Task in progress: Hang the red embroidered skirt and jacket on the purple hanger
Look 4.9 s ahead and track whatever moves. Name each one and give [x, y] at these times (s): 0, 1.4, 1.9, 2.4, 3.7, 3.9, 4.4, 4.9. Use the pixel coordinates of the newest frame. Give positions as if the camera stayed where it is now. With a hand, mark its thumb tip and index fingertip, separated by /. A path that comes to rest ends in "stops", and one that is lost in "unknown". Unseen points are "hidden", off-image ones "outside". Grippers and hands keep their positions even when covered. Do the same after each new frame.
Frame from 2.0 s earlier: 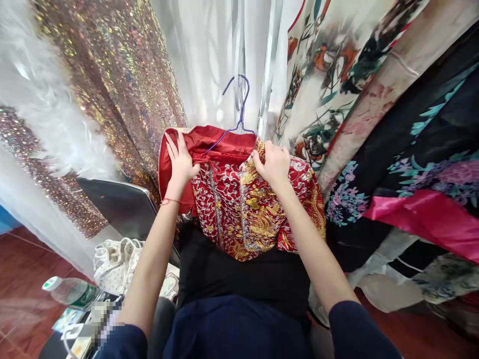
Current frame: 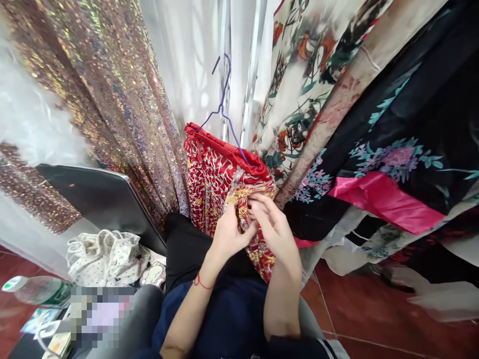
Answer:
red and gold embroidered jacket: [254, 214] [230, 259] [216, 240] [217, 303] [106, 167] [73, 188] [96, 194] [99, 194]
left hand: [252, 222]/[244, 201] [178, 249]/[188, 240] [190, 175]/[189, 187] [231, 255]/[237, 284] [56, 119]/[61, 126] [10, 154]/[27, 158] [114, 181]/[123, 172] [111, 182]/[123, 175]
right hand: [251, 206]/[248, 196] [270, 217]/[268, 220] [263, 239]/[262, 236] [227, 271]/[218, 241] [122, 173]/[106, 165] [88, 223]/[77, 222] [135, 240]/[120, 234] [136, 242]/[123, 236]

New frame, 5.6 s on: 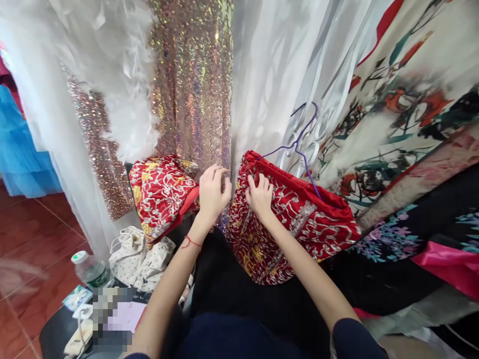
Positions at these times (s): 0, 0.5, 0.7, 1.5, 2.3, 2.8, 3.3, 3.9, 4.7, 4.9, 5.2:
red embroidered skirt: [288, 219] [297, 206] [294, 204] [306, 219] [321, 225] [317, 227] [311, 229] [307, 226] [315, 224] stops
left hand: [227, 178]/[228, 172] [253, 161]/[253, 166] [254, 156]/[249, 165] [261, 186]/[254, 187] [261, 191]/[256, 190] [261, 197]/[254, 194] [250, 197]/[258, 190] [241, 195]/[256, 190] [261, 188]/[259, 188] [263, 191]/[261, 190] [263, 191]/[262, 192]
right hand: [249, 189]/[250, 178] [255, 181]/[259, 179] [254, 183]/[256, 184] [299, 211]/[297, 224] [267, 195]/[268, 197] [286, 208]/[279, 223] [312, 221]/[296, 244] [277, 222]/[278, 228] [267, 201]/[266, 199] [264, 198]/[263, 198] [264, 196]/[265, 197]

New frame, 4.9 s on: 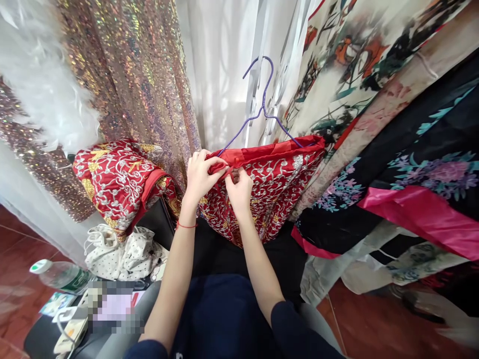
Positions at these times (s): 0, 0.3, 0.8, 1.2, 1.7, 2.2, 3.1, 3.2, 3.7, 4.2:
red embroidered skirt: [260, 189] [261, 190] [262, 189] [262, 189] [263, 189] [260, 188] [251, 194] [252, 193] [250, 194] [247, 196]
left hand: [225, 166]/[224, 165] [225, 166]/[225, 168] [226, 161]/[228, 162] [225, 163]/[228, 163] [225, 163]/[228, 164] [224, 157]/[226, 157] [216, 153]/[212, 150] [211, 155]/[212, 154] [189, 162]/[196, 154] [190, 171]/[192, 165]
right hand: [227, 174]/[227, 173] [227, 171]/[228, 172] [232, 169]/[228, 177] [227, 173]/[223, 175] [227, 173]/[227, 173] [224, 194]/[223, 203] [290, 149]/[292, 144] [287, 142]/[286, 141] [291, 148]/[286, 150] [284, 152]/[281, 155]

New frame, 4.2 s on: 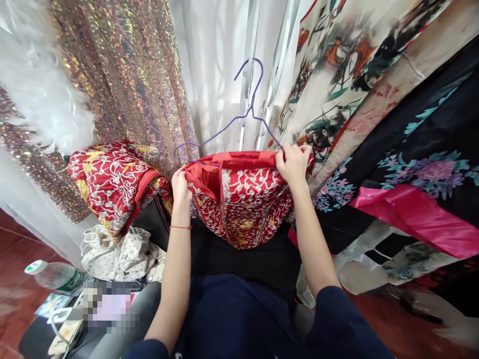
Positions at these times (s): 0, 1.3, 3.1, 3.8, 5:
red embroidered skirt: [241, 196] [261, 235] [166, 157] [88, 215] [78, 217]
left hand: [185, 172]/[187, 167] [260, 229]/[266, 221] [40, 100]/[54, 80] outside/[25, 256] outside
right hand: [277, 153]/[275, 156] [296, 247]/[285, 243] [196, 168]/[194, 168] [136, 194]/[103, 178] unknown

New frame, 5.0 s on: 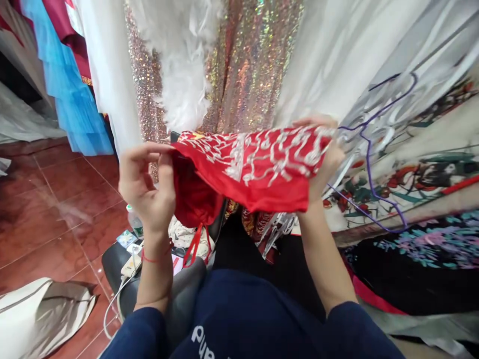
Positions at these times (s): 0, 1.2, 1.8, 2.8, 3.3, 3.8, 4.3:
red embroidered skirt: [243, 175] [298, 233] [307, 240] [309, 231] [320, 233] [317, 219] [315, 198]
purple wire hanger: [364, 145] [364, 145] [355, 134] [352, 131] [367, 128] stops
left hand: [166, 155]/[169, 151] [313, 184]/[317, 177] [330, 198]/[317, 195] [322, 192]/[328, 180] [317, 255]/[302, 216] [264, 186]/[264, 189] [263, 144]/[263, 150]

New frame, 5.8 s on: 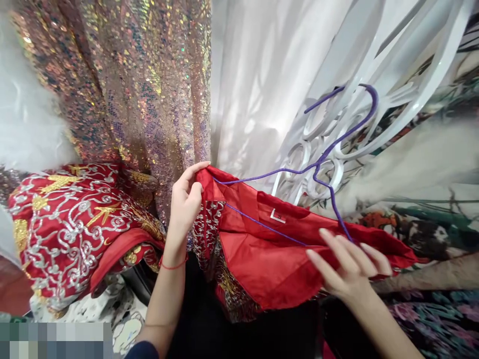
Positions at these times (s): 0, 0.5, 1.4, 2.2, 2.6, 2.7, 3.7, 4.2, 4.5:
red embroidered skirt: [277, 247] [275, 253] [267, 250] [281, 245] stops
left hand: [199, 185]/[209, 165] [217, 172]/[218, 167] [225, 182]/[222, 184] [226, 184]/[223, 186] [225, 190]/[221, 191] [224, 187]/[222, 187] [211, 261]/[213, 273] [217, 264]/[215, 270] [217, 266]/[217, 272]
right hand: [307, 254]/[297, 251] [245, 188]/[241, 192] [238, 185]/[233, 187] [217, 262]/[216, 262] [215, 243]/[214, 251] [213, 246]/[213, 256] [211, 249]/[203, 253] [218, 224]/[211, 229] [226, 209]/[218, 215]

